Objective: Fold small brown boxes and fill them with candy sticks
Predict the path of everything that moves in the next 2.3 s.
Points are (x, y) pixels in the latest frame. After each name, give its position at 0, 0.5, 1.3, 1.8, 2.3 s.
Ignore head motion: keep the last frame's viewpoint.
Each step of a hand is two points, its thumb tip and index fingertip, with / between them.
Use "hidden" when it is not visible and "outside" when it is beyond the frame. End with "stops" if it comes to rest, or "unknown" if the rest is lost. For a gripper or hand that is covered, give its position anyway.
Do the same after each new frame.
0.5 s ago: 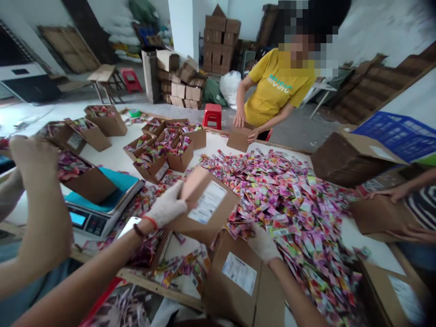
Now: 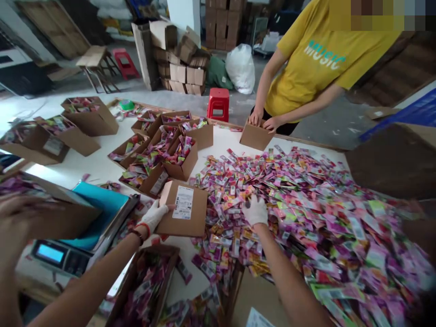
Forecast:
small brown cardboard box with white label: (183, 209) (196, 212) (201, 216) (205, 219) (214, 220)
handful of pink and purple candy sticks: hidden (228, 195) (225, 189) (220, 198) (216, 207)
left hand: (175, 205)/(170, 204) (186, 210)/(183, 209) unknown
right hand: (239, 208)/(246, 199) (225, 203)/(225, 196) (217, 203)/(212, 194) unknown

